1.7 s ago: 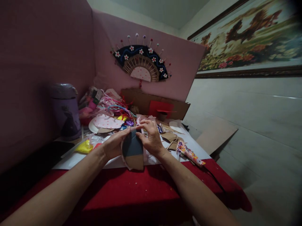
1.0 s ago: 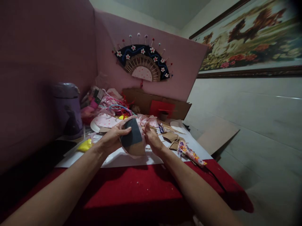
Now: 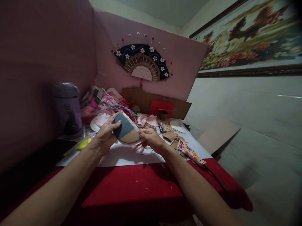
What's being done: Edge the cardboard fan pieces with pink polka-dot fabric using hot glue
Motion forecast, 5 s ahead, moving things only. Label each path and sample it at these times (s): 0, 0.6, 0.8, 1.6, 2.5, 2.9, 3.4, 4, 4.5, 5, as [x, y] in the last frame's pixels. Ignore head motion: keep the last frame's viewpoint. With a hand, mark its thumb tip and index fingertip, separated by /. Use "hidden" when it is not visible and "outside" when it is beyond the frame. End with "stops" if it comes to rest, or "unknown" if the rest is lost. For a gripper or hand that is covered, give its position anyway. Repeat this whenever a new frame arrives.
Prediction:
cardboard fan piece with pink fabric edge: [126, 129] [126, 128] [126, 128] [131, 119] [128, 123] [129, 122] [128, 123] [125, 123] [122, 121] [129, 126]
left hand: [124, 122]/[122, 110] [124, 122]/[122, 111] [125, 122]/[123, 111] [133, 126]/[133, 126] [127, 119]/[130, 113] [121, 117]/[126, 113] [118, 113]/[132, 112] [127, 122]/[128, 115] [123, 120]/[128, 114] [130, 126]/[134, 119]
right hand: [137, 131]/[133, 138] [138, 130]/[131, 138] [135, 134]/[131, 137] [143, 128]/[140, 127] [139, 132]/[141, 135] [139, 131]/[141, 134] [137, 133]/[139, 137] [139, 130]/[138, 135] [138, 133]/[134, 131] [149, 124]/[141, 124]

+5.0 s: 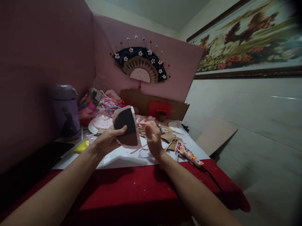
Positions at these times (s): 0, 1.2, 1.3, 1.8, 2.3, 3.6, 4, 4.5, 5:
cardboard fan piece with pink fabric edge: [126, 127] [131, 133] [131, 134] [133, 137] [134, 137] [132, 135] [130, 133] [129, 131] [129, 131]
left hand: [128, 128]/[131, 120] [135, 134]/[136, 129] [135, 136]/[137, 130] [136, 138]/[140, 131] [138, 138]/[140, 133] [136, 134]/[136, 129] [133, 131]/[135, 127] [132, 130]/[134, 126] [131, 130]/[133, 124]
right hand: [146, 126]/[139, 125] [136, 131]/[137, 118] [140, 126]/[138, 121] [144, 125]/[142, 127] [144, 126]/[144, 129] [139, 129]/[139, 132] [162, 115]/[157, 118] [188, 152]/[188, 154] [187, 154]/[186, 149]

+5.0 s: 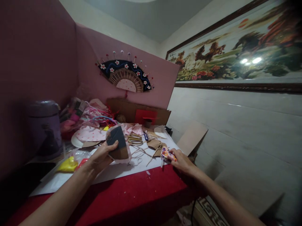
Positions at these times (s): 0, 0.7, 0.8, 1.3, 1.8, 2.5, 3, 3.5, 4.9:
cardboard fan piece with pink fabric edge: [118, 143] [118, 144] [118, 145] [122, 148] stops
floral-patterned hot glue gun: [169, 155] [172, 149] [173, 144] [152, 135] [140, 132] [138, 132] [139, 132] [139, 136] [139, 137]
left hand: [120, 143]/[122, 136] [122, 143]/[123, 139] [122, 143]/[123, 138] [125, 145]/[126, 141] [126, 147]/[129, 142] stops
right hand: [170, 158]/[169, 153] [174, 151]/[173, 148] [172, 148]/[173, 148] [150, 145]/[148, 147] [137, 138]/[144, 154] [134, 139]/[144, 154] [135, 140]/[145, 156] [137, 144]/[145, 157] [136, 144]/[145, 156]

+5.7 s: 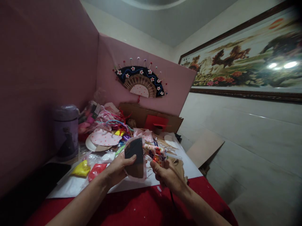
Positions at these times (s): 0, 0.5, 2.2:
floral-patterned hot glue gun: [157, 154] [156, 154] [156, 160]
right hand: [150, 160]/[156, 174] [148, 160]/[156, 173] [148, 167]/[156, 181]

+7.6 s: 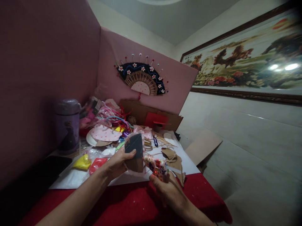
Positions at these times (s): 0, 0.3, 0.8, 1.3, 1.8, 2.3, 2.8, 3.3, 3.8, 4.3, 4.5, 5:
floral-patterned hot glue gun: [157, 168] [157, 170] [158, 170] [157, 173] [158, 175] [156, 173] [157, 176] [158, 175] [157, 176] [156, 170] [156, 166] [156, 161]
right hand: [150, 173]/[151, 183] [150, 178]/[149, 187] [150, 179]/[152, 188] [150, 183]/[148, 187] [151, 184]/[150, 191] [148, 180]/[147, 186] [150, 185]/[148, 186] [150, 184]/[149, 189] [149, 184]/[150, 190] [148, 178]/[148, 187] [147, 174]/[152, 187] [147, 167]/[150, 180]

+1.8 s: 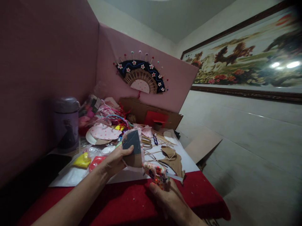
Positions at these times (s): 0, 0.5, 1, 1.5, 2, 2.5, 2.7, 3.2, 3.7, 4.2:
floral-patterned hot glue gun: [157, 173] [156, 171] [156, 174] [157, 173] [157, 174] [155, 168] [155, 164] [155, 159] [154, 164] [155, 170]
right hand: [150, 182]/[149, 188] [147, 177]/[146, 183] [149, 183]/[147, 184] [150, 181]/[149, 186] [149, 181]/[149, 187] [147, 175]/[147, 185] [146, 171]/[151, 185] [147, 165]/[149, 177] [146, 170]/[152, 186] [148, 177]/[147, 183]

